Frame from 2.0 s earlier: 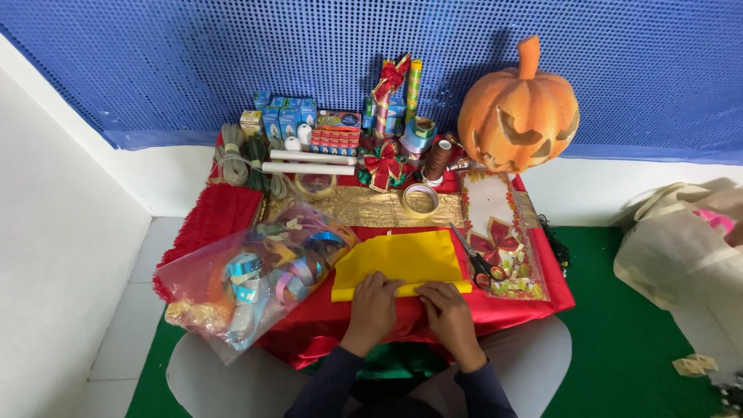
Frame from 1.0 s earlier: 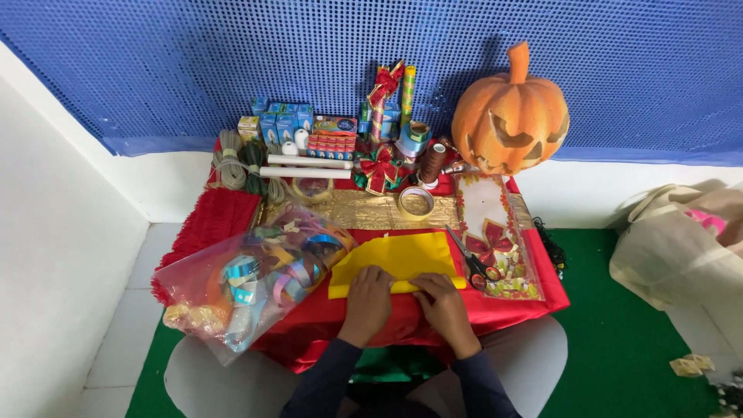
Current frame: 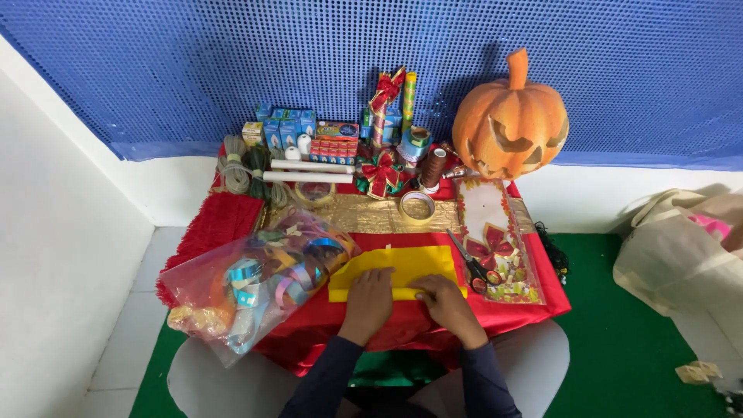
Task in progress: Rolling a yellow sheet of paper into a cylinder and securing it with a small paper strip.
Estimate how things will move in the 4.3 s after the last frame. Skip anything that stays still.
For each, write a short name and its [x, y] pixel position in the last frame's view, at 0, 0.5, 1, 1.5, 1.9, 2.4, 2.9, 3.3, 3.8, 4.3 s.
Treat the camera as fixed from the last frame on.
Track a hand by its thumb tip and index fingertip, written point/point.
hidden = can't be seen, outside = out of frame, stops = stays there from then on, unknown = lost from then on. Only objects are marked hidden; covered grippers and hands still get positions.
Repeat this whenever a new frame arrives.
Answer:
yellow paper sheet: [397, 272] [397, 274] [398, 272] [396, 278] [397, 285] [394, 285] [396, 281] [397, 278] [397, 281] [393, 286]
left hand: [386, 279]/[392, 269] [411, 309]/[403, 281] [414, 308]/[399, 264] [419, 312]/[399, 265] [416, 323]/[407, 276] [410, 307]/[400, 285] [406, 285]/[394, 279] [397, 273]/[393, 248] [401, 281]/[400, 252] [403, 306]/[412, 280]
right hand: [416, 293]/[407, 287] [421, 294]/[409, 286] [420, 291]/[411, 281] [414, 295]/[402, 282] [416, 300]/[408, 295] [457, 277]/[456, 263] [451, 265]/[450, 264] [451, 263]/[449, 261] [453, 262]/[451, 259] [424, 268]/[418, 265]

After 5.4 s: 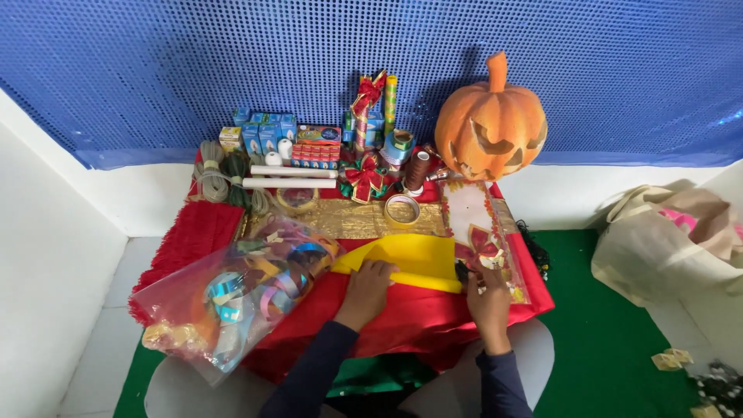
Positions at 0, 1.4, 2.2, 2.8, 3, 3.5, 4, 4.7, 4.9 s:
left hand: [390, 279]/[396, 271] [387, 301]/[395, 290] [390, 292]/[385, 272] [405, 308]/[406, 290] [407, 305]/[410, 293] [405, 296]/[406, 292] [403, 286]/[403, 286] stops
right hand: [471, 275]/[473, 263] [447, 254]/[440, 252] [479, 221]/[480, 213] [453, 267]/[442, 261] stops

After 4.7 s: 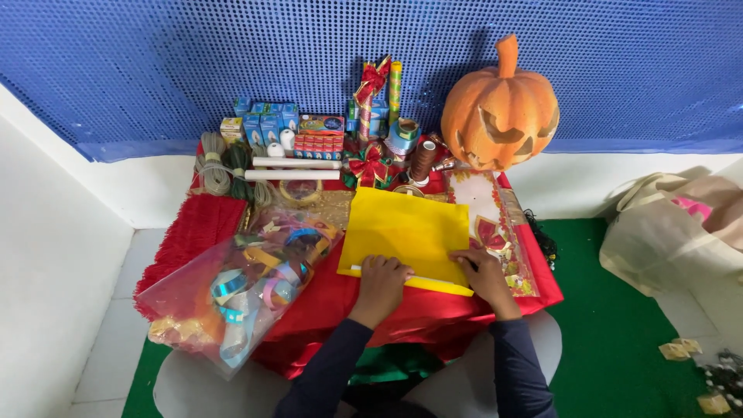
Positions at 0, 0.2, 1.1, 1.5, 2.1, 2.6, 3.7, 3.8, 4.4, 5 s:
left hand: [407, 274]/[408, 277] [406, 276]/[408, 276] [401, 274]/[405, 276] [399, 274]/[405, 273] [385, 300]/[392, 283] [390, 292]/[386, 269] [370, 277]/[368, 266] [369, 279]/[368, 271] [365, 280]/[360, 268] [389, 284]/[389, 273]
right hand: [459, 257]/[448, 253] [458, 256]/[448, 252] [415, 285]/[413, 281] [414, 282]/[412, 280] [415, 282]/[412, 277] [416, 281]/[412, 274] stops

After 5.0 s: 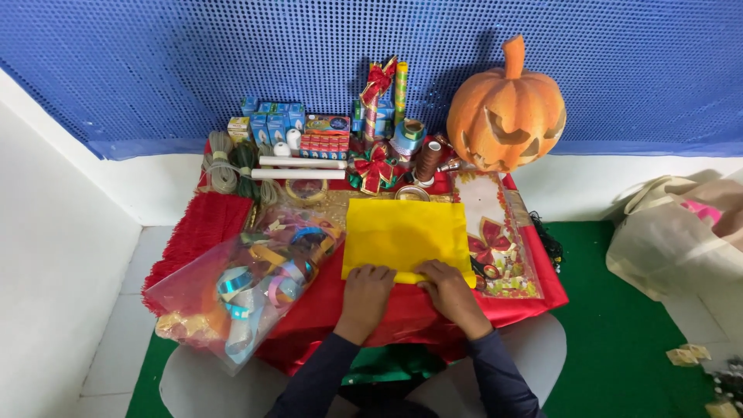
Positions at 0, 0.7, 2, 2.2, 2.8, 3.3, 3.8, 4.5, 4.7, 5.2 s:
left hand: [394, 284]/[394, 273] [390, 278]/[392, 269] [370, 286]/[364, 274] stops
right hand: [417, 281]/[413, 271] [451, 287]/[443, 273] [447, 287]/[443, 274] [450, 286]/[443, 274] [448, 286]/[446, 270] [449, 284]/[443, 274] [448, 276]/[441, 270] stops

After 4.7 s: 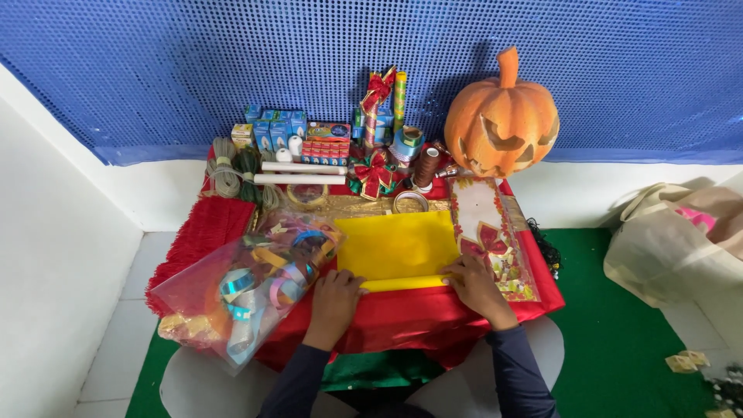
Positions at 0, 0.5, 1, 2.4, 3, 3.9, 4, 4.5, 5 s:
left hand: [367, 287]/[362, 282] [366, 286]/[363, 282] [366, 285]/[361, 278] [430, 316]/[405, 270] [425, 305]/[405, 266] [421, 290]/[401, 253] [421, 289]/[400, 253] [423, 290]/[400, 252] [413, 294]/[398, 268]
right hand: [445, 281]/[442, 274] [444, 278]/[440, 275] [443, 277]/[438, 273] [434, 276]/[428, 265] [420, 282]/[414, 276] [420, 273]/[412, 266] [419, 273]/[412, 267] [424, 268]/[411, 266] [418, 288]/[409, 281]

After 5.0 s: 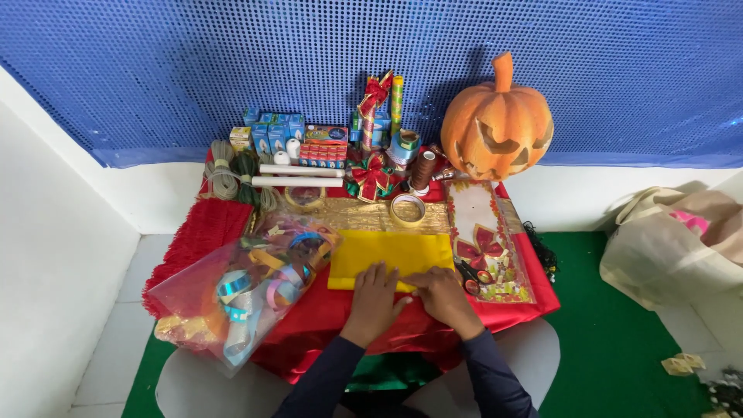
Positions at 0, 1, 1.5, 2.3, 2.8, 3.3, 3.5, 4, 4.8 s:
left hand: [410, 296]/[395, 271] [404, 298]/[395, 290] stops
right hand: [414, 291]/[406, 284] [429, 271]/[414, 267] [429, 269]/[413, 266] [481, 288]/[475, 292] [458, 303]/[454, 303] [457, 300]/[463, 315] [458, 299]/[462, 318] [449, 304]/[462, 316] [447, 304]/[462, 317]

